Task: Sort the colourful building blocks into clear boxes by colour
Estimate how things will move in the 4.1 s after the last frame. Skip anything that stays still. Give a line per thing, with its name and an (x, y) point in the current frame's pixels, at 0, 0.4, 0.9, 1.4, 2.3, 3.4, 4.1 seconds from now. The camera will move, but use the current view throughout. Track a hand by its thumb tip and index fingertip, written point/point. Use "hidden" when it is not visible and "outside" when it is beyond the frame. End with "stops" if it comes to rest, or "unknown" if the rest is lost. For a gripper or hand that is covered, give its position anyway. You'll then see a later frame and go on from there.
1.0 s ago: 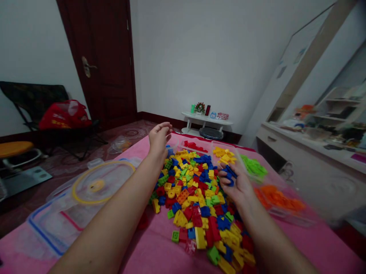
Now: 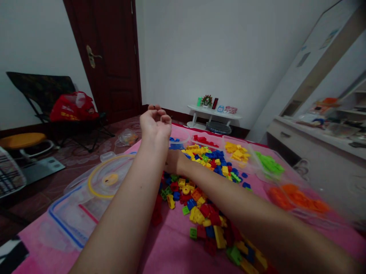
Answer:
left hand: (162, 112)/(154, 104) (164, 112)/(157, 102) (164, 109)/(159, 102) (169, 112)/(163, 102) (180, 119)/(175, 111) (219, 175)/(225, 170) (235, 153)/(236, 160)
right hand: (162, 165)/(160, 160) (182, 176)/(184, 174) unknown

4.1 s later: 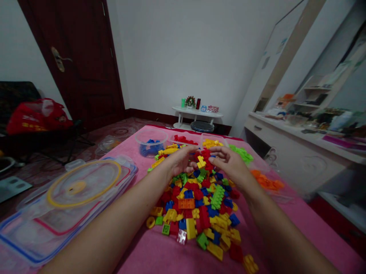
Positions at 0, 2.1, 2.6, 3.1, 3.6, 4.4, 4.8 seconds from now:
handful of red blocks: (206, 158) (195, 151) (197, 167) (200, 185) (201, 186) (211, 169) (198, 140)
left hand: (202, 148)/(204, 154) (196, 145)/(200, 149) (213, 149)/(218, 162) (185, 186)/(187, 178) (183, 177)/(186, 181) (193, 136)/(192, 137) (163, 121)/(162, 124)
right hand: (210, 159)/(209, 151) (212, 153)/(210, 149) (205, 160)/(198, 156) (202, 188)/(197, 174) (202, 193)/(197, 182) (210, 154)/(203, 157) (198, 126)/(193, 133)

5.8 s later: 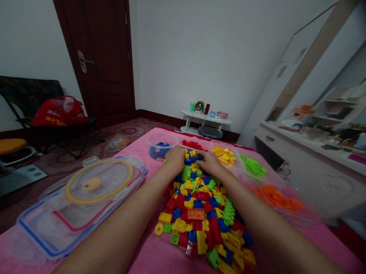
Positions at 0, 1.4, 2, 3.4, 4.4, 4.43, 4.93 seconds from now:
left hand: (182, 159)/(186, 159) (188, 172)/(190, 165) (193, 171)/(194, 163) (200, 147)/(205, 152) (201, 150)/(201, 152) (201, 152)/(201, 153) (188, 170)/(184, 166)
right hand: (198, 162)/(196, 153) (209, 187)/(207, 178) (211, 179)/(210, 179) (215, 154)/(217, 146) (207, 210)/(201, 194) (206, 220)/(199, 200) (214, 187)/(216, 179)

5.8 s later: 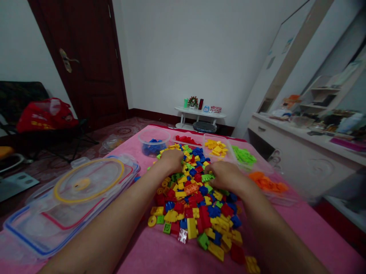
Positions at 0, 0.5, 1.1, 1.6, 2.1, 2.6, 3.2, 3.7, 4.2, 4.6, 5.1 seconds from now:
handful of green blocks: (207, 177) (209, 151) (221, 160) (214, 151) (212, 161) (206, 165) (250, 138) hidden hidden hidden hidden
green block: hidden (190, 142) (193, 143) (193, 145) (193, 140) (193, 143) (191, 140) (193, 142) (217, 150) hidden hidden
left hand: (181, 167)/(182, 161) (196, 149)/(195, 140) (197, 149)/(199, 142) (192, 150)/(195, 146) (201, 145)/(202, 139) (198, 146)/(199, 146) (201, 142)/(199, 142) (203, 139)/(203, 146) (214, 150)/(216, 151) (185, 133)/(186, 133) (175, 143)/(177, 139)
right hand: (213, 182)/(206, 175) (207, 151)/(209, 155) (213, 144)/(213, 149) (204, 152)/(205, 151) (209, 142)/(204, 153) (205, 144)/(198, 152) (253, 127)/(247, 132) (226, 141)/(222, 146) (213, 157)/(216, 159) (242, 146)/(249, 147) (207, 161)/(204, 163)

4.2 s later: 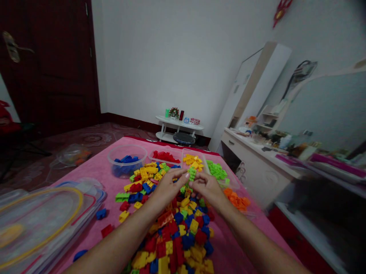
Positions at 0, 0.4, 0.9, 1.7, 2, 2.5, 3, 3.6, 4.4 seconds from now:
long yellow block: hidden hidden hidden (151, 173) (158, 169) (182, 189) (196, 160) hidden hidden
left hand: (189, 175)/(192, 174) (162, 156)/(164, 154) (151, 164)/(154, 159) (151, 179)/(154, 177) (166, 174)/(166, 171) (183, 172)/(185, 179) (148, 150)/(147, 146) (131, 148)/(127, 142) (134, 151)/(130, 144)
right hand: (189, 182)/(191, 182) (215, 165)/(220, 166) (182, 185)/(180, 186) (188, 185)/(184, 188) (184, 186)/(182, 181) (178, 192)/(177, 174) (191, 160)/(193, 157) (135, 192)/(133, 191) (148, 182)/(146, 175)

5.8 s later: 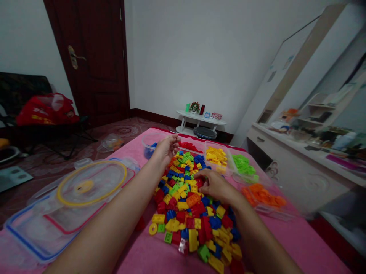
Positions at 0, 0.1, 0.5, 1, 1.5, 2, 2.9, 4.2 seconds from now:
small bunch of red blocks: hidden hidden hidden hidden (203, 184) (214, 176) hidden (218, 174)
left hand: (178, 141)/(177, 136) (180, 142)/(181, 138) (199, 165)/(198, 167) (203, 158)/(204, 161) (197, 168)/(198, 164) (198, 173)/(197, 167) (195, 166)/(196, 166) (194, 155)/(197, 157)
right hand: (203, 189)/(195, 178) (202, 188)/(193, 179) (200, 186)/(194, 176) (206, 166)/(205, 162) (201, 188)/(198, 181) (210, 164)/(199, 168) (204, 197)/(202, 185) (209, 176)/(206, 176)

